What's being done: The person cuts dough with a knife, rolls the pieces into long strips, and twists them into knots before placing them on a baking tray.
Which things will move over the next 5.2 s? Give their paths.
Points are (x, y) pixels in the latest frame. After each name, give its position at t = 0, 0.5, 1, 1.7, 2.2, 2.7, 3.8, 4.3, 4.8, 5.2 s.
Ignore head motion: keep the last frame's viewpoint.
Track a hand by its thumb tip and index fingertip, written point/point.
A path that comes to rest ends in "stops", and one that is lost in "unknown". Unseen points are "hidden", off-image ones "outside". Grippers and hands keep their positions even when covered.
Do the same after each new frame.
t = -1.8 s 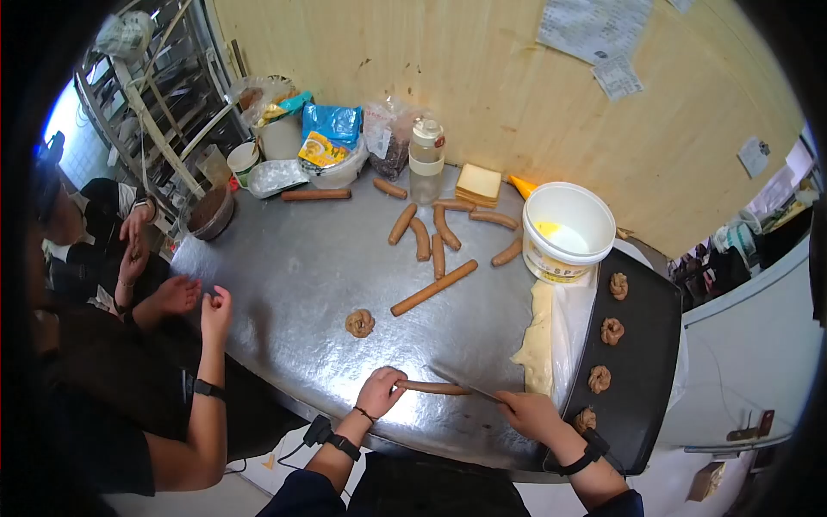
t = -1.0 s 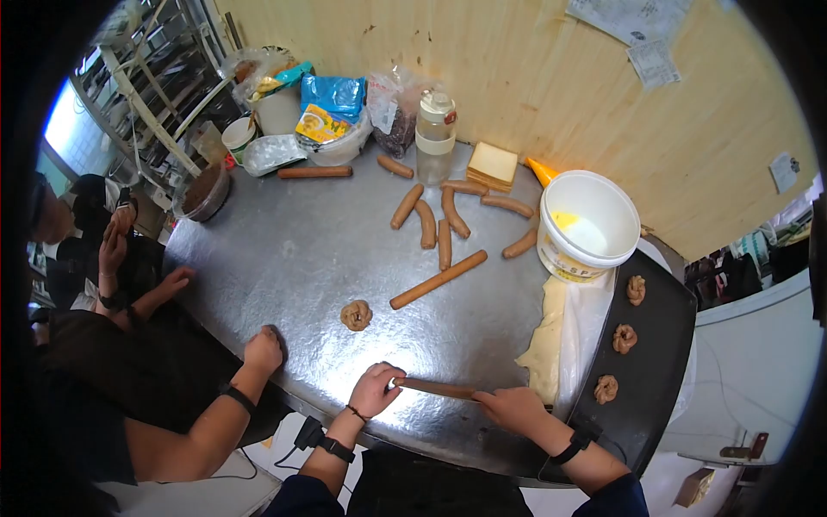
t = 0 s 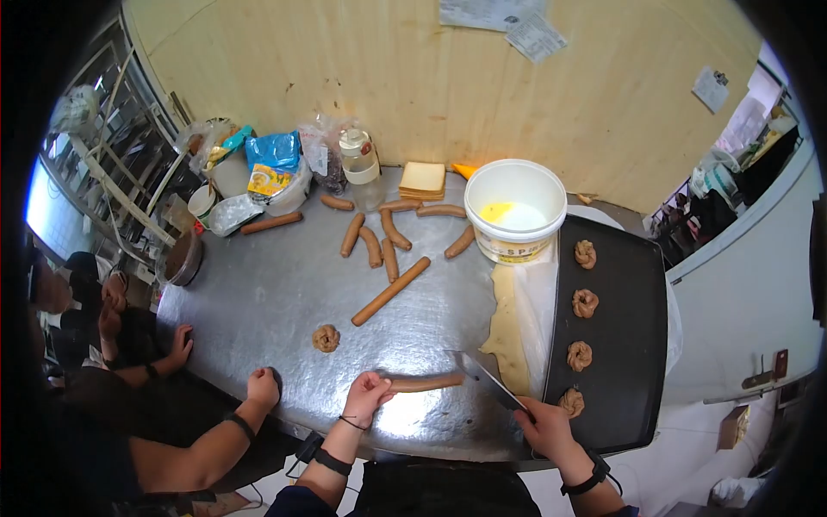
cleaver with black handle: (496, 386) (434, 397) (409, 376) (411, 367) (425, 371) (397, 374) (404, 366) (412, 364) (420, 356) (435, 352)
brown dough strip: (424, 383) (410, 384) (403, 378) (403, 370) (407, 378) (397, 380) (399, 376) (411, 378) (416, 372) (423, 372)
left hand: (389, 381)/(379, 382) (385, 402)/(382, 389) (375, 389)/(376, 379) (380, 392)/(381, 373) (385, 405)/(381, 391) (351, 402)/(354, 397) (385, 412)/(375, 391) (407, 393)/(407, 388) (408, 387)/(411, 378) (410, 388)/(412, 378)
right hand: (518, 414)/(516, 399) (471, 405)/(467, 397) (455, 389)/(449, 382) (453, 388)/(445, 381) (475, 391)/(465, 381) (446, 384)/(436, 380) (453, 377)/(442, 375) (453, 376)/(446, 373) (453, 369)/(452, 366) (456, 365)/(454, 364)

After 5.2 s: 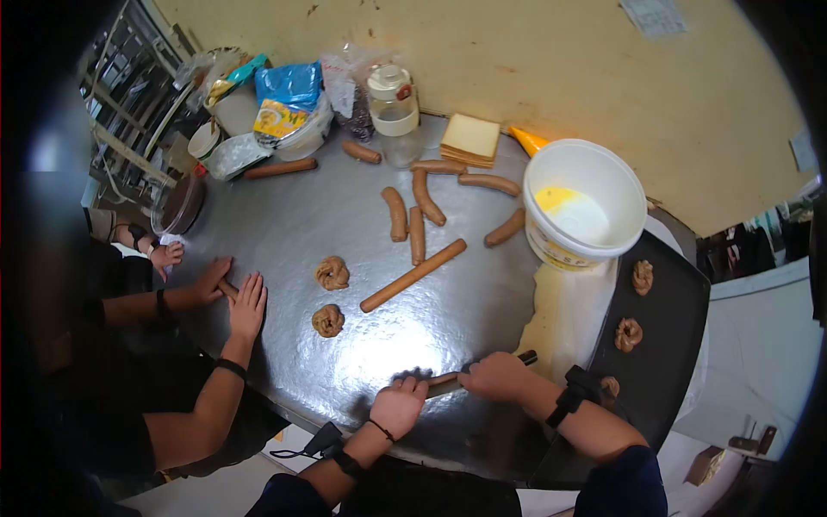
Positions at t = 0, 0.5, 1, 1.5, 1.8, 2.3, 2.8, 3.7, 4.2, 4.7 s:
cleaver with black handle: (456, 383) (504, 407) (526, 443) (193, 330) stops
brown dough strip: (435, 381) (415, 392) (417, 401) (420, 401) (413, 400) (420, 404) hidden hidden (402, 384) (403, 380)
left hand: (417, 396)/(422, 386) (463, 388)/(469, 372) (444, 433)/(446, 415) (406, 425)/(407, 400) (398, 415)/(399, 387) (405, 415)/(409, 404) (462, 414)/(472, 411) (492, 439)/(508, 434) (386, 389)/(383, 372) (392, 402)/(386, 391)
right hand: (475, 383)/(472, 379) (518, 380)/(518, 380) (544, 410)/(547, 396) (471, 395)/(469, 382) (446, 395)/(443, 389) (445, 420)/(446, 411) (435, 424)/(437, 413) (422, 426)/(418, 414) (404, 347)/(401, 336) (412, 334)/(414, 322)

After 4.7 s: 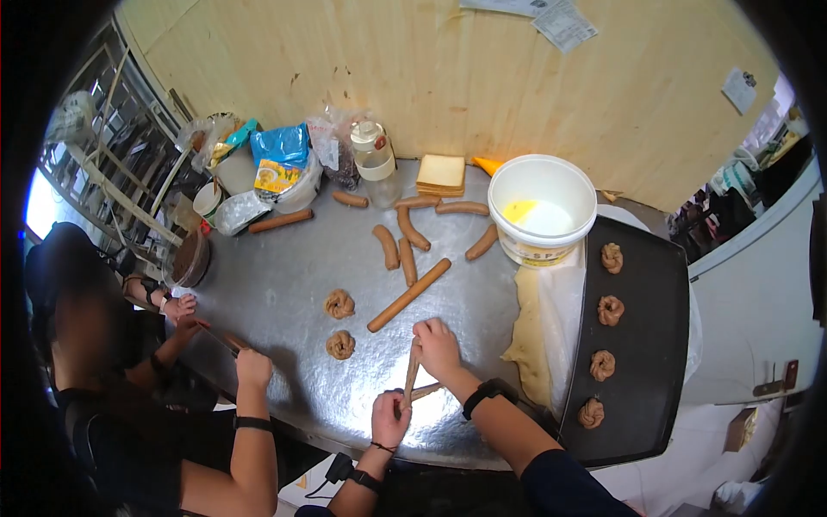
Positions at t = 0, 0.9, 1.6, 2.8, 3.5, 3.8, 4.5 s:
brown dough strip: (413, 383) (412, 385) (409, 384) (403, 393) (384, 385) stops
left hand: (407, 408)/(400, 399) (412, 416)/(407, 404) (413, 417)/(415, 401) (414, 415)/(418, 400) (417, 421)/(417, 404) (415, 418)/(414, 404) (377, 399)/(375, 386)
right hand: (416, 343)/(416, 332) (451, 390)/(449, 385) (375, 367)/(374, 362) (384, 386)/(377, 382) (382, 372)/(380, 367) (379, 368)/(378, 364) (396, 399)/(390, 394)

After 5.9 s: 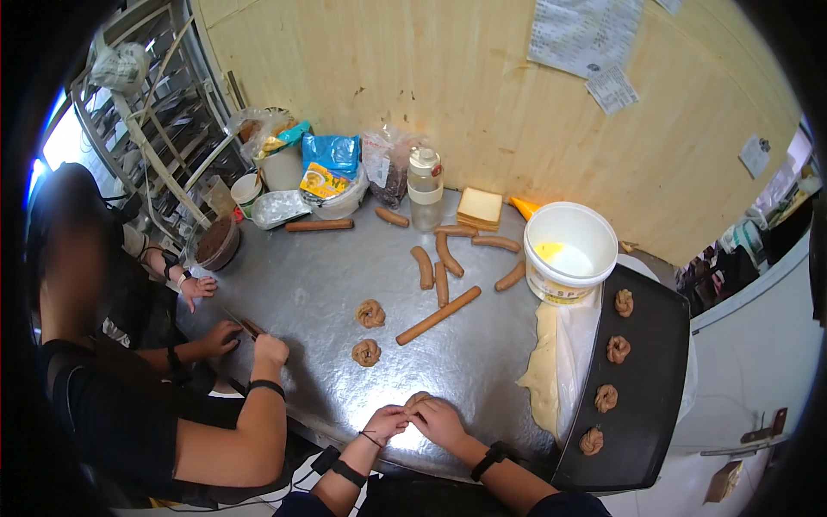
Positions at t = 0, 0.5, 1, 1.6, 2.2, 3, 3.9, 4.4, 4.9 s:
brown dough strip: (417, 402) (418, 406) (417, 415) (422, 423) (431, 433) (479, 466) (524, 478) (521, 471) (467, 448)
left hand: (408, 415)/(408, 413) (412, 422)/(413, 417) (414, 433)/(416, 426) (423, 417)/(431, 401) (426, 423)/(436, 416) (479, 456)/(486, 454) (522, 472)/(525, 461) (510, 458)/(513, 455) (472, 426)/(461, 424)
right hand: (413, 417)/(415, 413) (417, 423)/(421, 415) (415, 433)/(418, 427) (423, 444)/(423, 438) (458, 436)/(455, 426) (499, 455)/(501, 436) (537, 471)/(530, 463) (539, 462)/(534, 460) (477, 444)/(478, 440)

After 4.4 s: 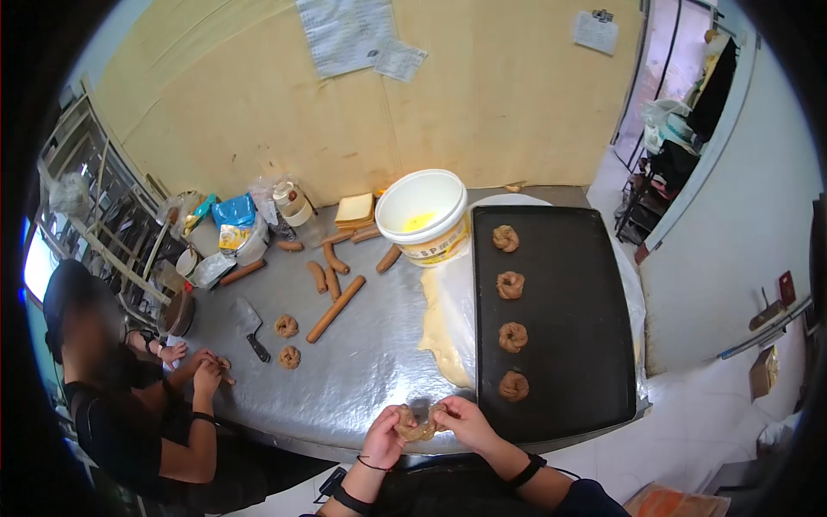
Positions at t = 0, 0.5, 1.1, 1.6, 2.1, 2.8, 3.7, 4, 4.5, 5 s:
brown dough strip: (417, 427) (386, 419) (369, 409) (371, 403) (375, 407) (370, 408) (378, 406) (377, 412) (383, 432) (378, 425)
left hand: (396, 413)/(402, 411) (382, 396)/(373, 397) (364, 402)/(367, 393) (360, 408)/(362, 388) (358, 399)/(362, 384) (369, 409)/(366, 387) (377, 396)/(373, 393) (369, 406)/(376, 395) (381, 424)/(393, 419) (378, 413)/(388, 412)
right hand: (434, 414)/(431, 414) (396, 413)/(398, 410) (378, 410)/(374, 392) (380, 411)/(372, 391) (397, 409)/(385, 390) (374, 411)/(368, 389) (389, 419)/(386, 415) (389, 404)/(388, 398) (381, 425)/(376, 417) (380, 414)/(383, 404)

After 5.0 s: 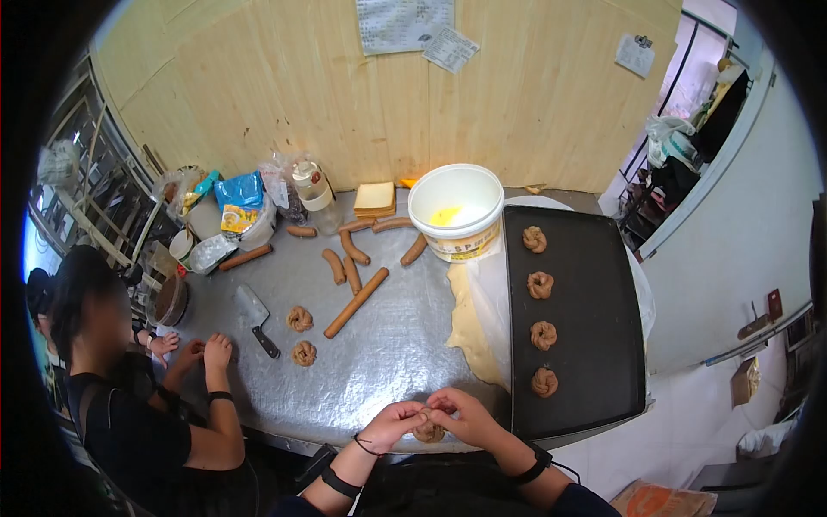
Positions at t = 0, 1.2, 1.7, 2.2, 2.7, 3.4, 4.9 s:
left hand: (427, 415)/(436, 413) (422, 434)/(436, 431) (418, 418)/(428, 418) (415, 418)/(430, 414) (415, 432)/(428, 428) (417, 436)/(416, 417) (458, 451)/(453, 430)
right hand: (432, 416)/(432, 406) (432, 433)/(425, 427) (431, 430)/(433, 417) (431, 437)/(426, 421) (434, 444)/(427, 437) (424, 443)/(420, 426) (467, 438)/(461, 427)

